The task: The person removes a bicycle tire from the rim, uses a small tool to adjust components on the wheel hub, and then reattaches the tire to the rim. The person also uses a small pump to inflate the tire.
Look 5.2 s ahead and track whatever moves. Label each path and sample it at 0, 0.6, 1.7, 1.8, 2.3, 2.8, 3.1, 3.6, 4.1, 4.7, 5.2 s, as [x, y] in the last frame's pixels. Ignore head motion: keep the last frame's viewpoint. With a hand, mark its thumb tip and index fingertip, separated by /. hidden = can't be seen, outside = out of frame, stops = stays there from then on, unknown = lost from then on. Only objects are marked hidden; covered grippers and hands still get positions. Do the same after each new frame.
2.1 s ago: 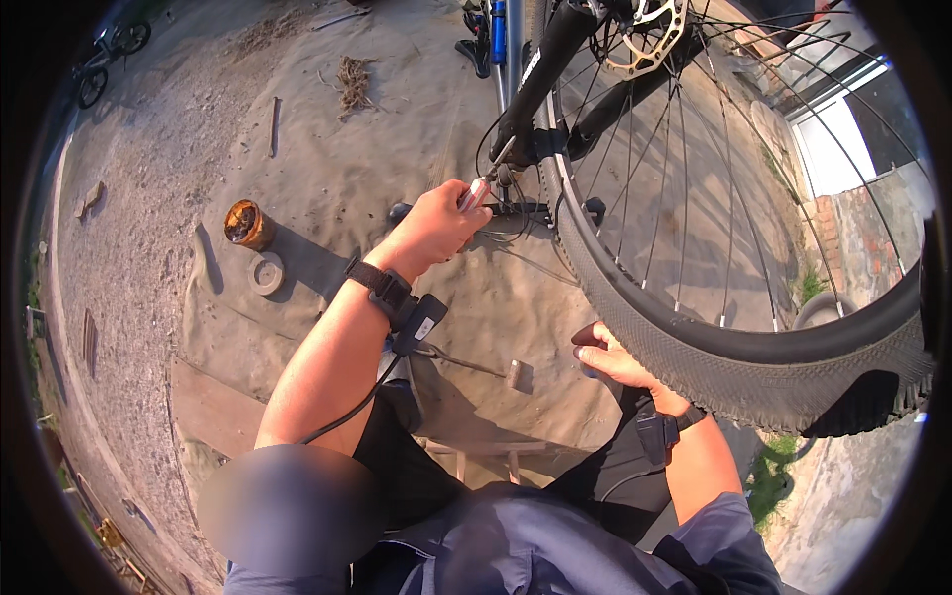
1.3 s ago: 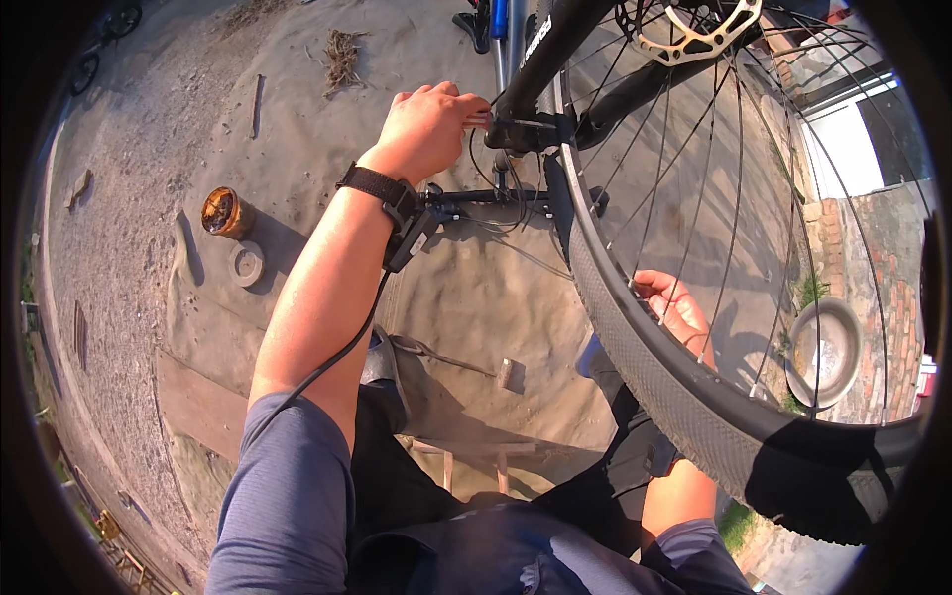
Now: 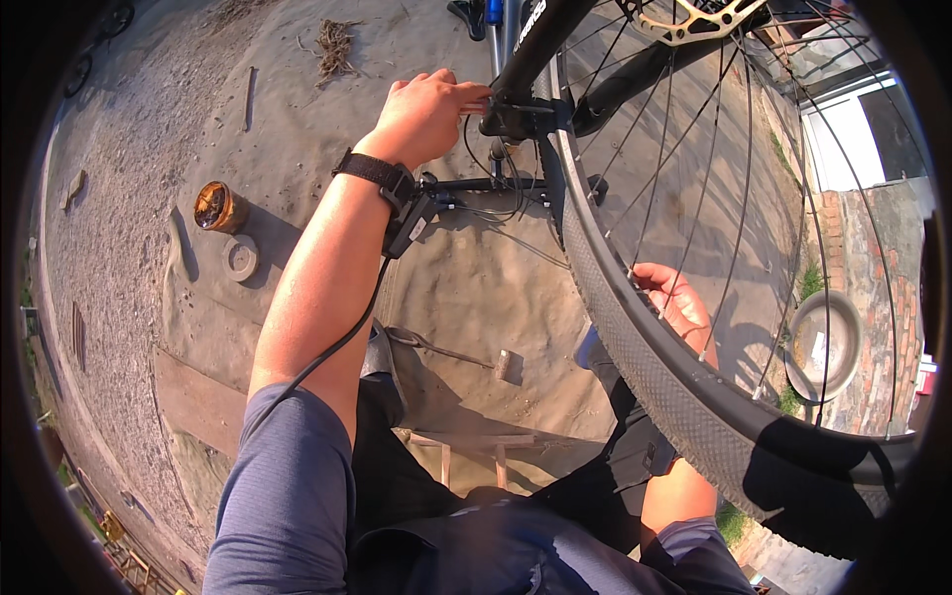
right hand: [654, 293]/[636, 271] [654, 293]/[636, 271] [655, 297]/[636, 279] [656, 294]/[634, 276] [655, 293]/[634, 286] [655, 296]/[638, 295] [661, 298]/[642, 298] [652, 280]/[630, 287] [680, 293]/[652, 281] [680, 293]/[642, 303] [668, 286]/[632, 282]

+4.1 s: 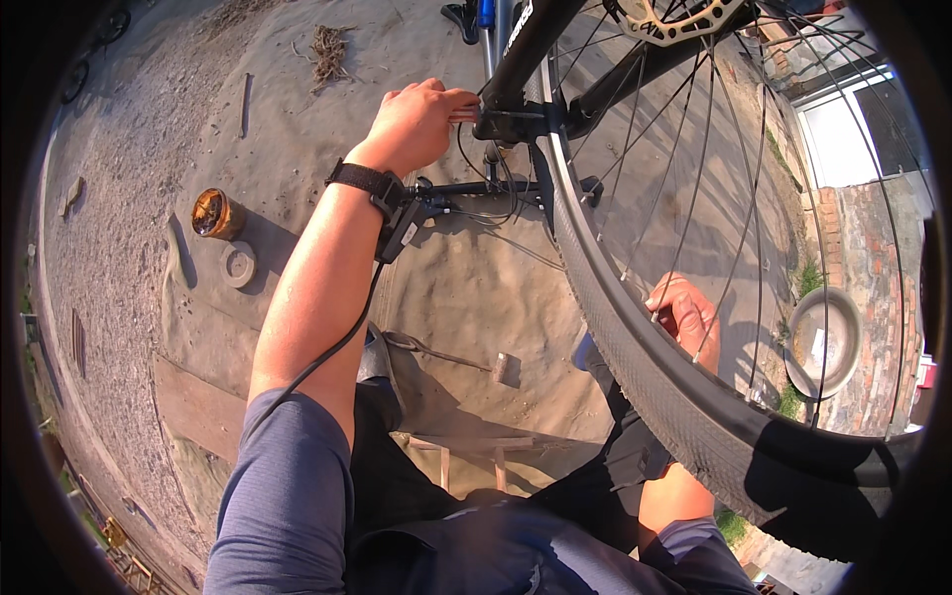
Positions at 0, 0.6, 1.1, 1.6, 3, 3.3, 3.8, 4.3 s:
right hand: [674, 295]/[646, 283] [674, 295]/[636, 305] [662, 288]/[627, 284] [688, 284]/[645, 274] [697, 283]/[644, 296] [661, 285]/[618, 296] [681, 277]/[634, 267] [703, 288]/[653, 299]

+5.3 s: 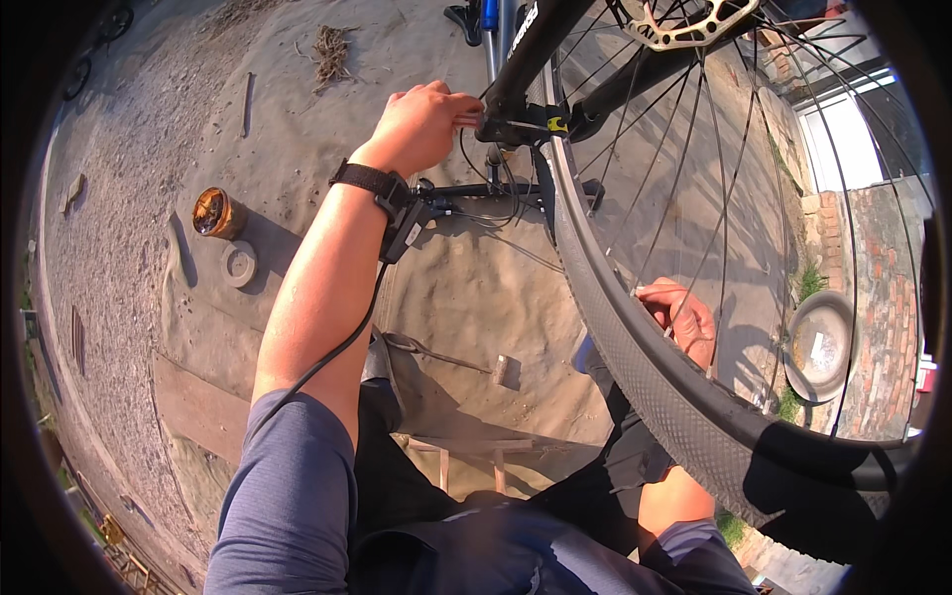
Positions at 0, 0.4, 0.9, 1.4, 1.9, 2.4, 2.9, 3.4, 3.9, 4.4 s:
right hand: [680, 294]/[634, 291] [696, 302]/[645, 301] [671, 288]/[631, 267] [689, 307]/[641, 297] [677, 290]/[629, 292] [712, 308]/[658, 277] [695, 299]/[648, 264] [697, 297]/[652, 259] [697, 297]/[652, 260] [695, 318]/[645, 286]

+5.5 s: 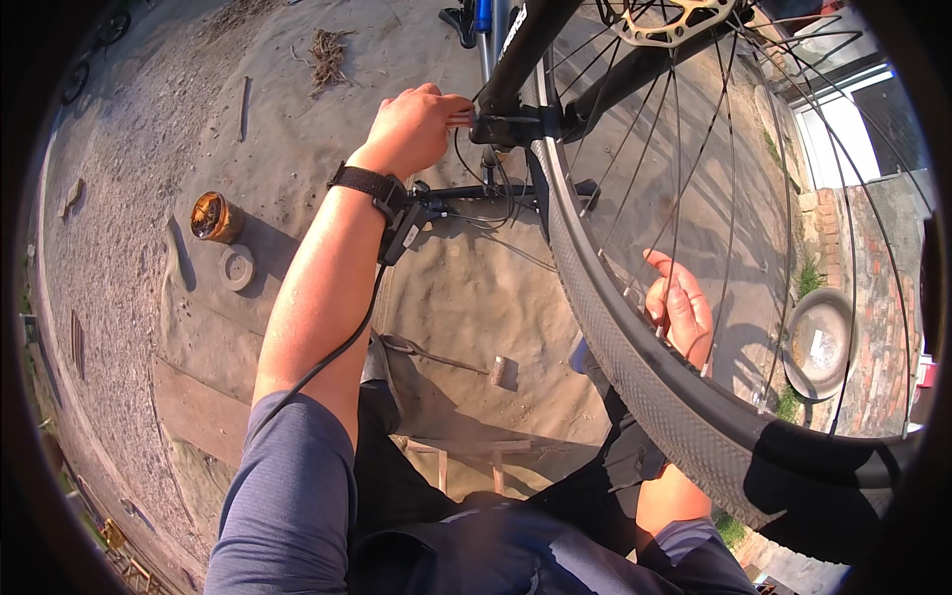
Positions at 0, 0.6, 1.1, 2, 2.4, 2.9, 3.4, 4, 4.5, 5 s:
right hand: [668, 276]/[647, 255] [670, 273]/[644, 255] [666, 274]/[645, 254] [669, 276]/[643, 255] [669, 271]/[642, 258] [662, 282]/[632, 265] [650, 293]/[619, 281] [708, 275]/[669, 266] [650, 219]/[633, 207] [602, 196]/[590, 178]

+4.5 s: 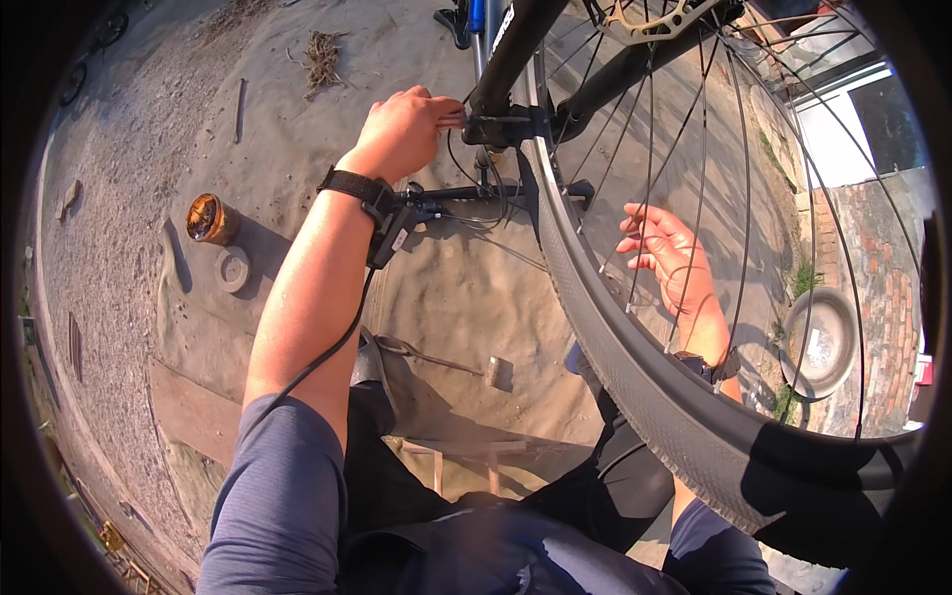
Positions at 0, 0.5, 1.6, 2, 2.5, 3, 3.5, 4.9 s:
screwdriver with red and white handle: [457, 118] [447, 127] [310, 362] stops
bicycle front wheel with black tire: [717, 226] [710, 224] [640, 216] [622, 206] [626, 198] [626, 200] [687, 237] [738, 226]
small round metal spoke wrench: hidden hidden [340, 320] [340, 320] [335, 296] [328, 262] [320, 210] [589, 239]
left hand: [421, 128]/[453, 109] [420, 132]/[447, 111] [310, 373]/[298, 356] [324, 351]/[317, 338] [349, 322]/[343, 317] [350, 325]/[344, 315] [315, 220]/[321, 198] [585, 218]/[576, 234]
right hand: [638, 219]/[621, 208] [590, 197]/[578, 179] [608, 249]/[603, 243] [616, 263]/[611, 256] [608, 253]/[605, 246] [618, 257]/[615, 250] [596, 251]/[590, 251] [592, 246]/[584, 241]

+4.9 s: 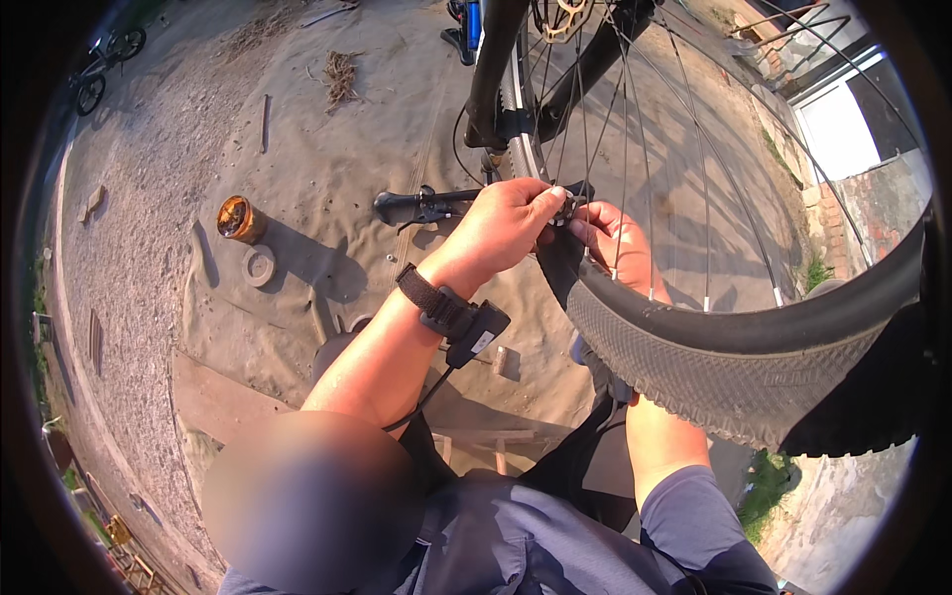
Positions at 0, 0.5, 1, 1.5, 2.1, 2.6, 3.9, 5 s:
bicycle front wheel with black tire: [711, 193] [713, 191] [716, 189] [670, 161] stops
small round metal spoke wrench: [565, 205] [575, 201] [576, 204] [578, 205] [585, 204] [581, 204] [587, 201] [594, 201]
left hand: [563, 190]/[560, 209] [573, 199]/[578, 197] [577, 206]/[580, 202] [583, 216]/[583, 194] [593, 223]/[584, 188] [601, 226]/[582, 189] [576, 204]/[576, 192] [581, 212]/[574, 200]
right hand: [577, 219]/[571, 217] [578, 220]/[569, 206] [578, 223]/[568, 211] [588, 220]/[580, 208] [590, 219]/[577, 212] [611, 237]/[596, 214] [601, 219]/[585, 215] [603, 213]/[585, 199]

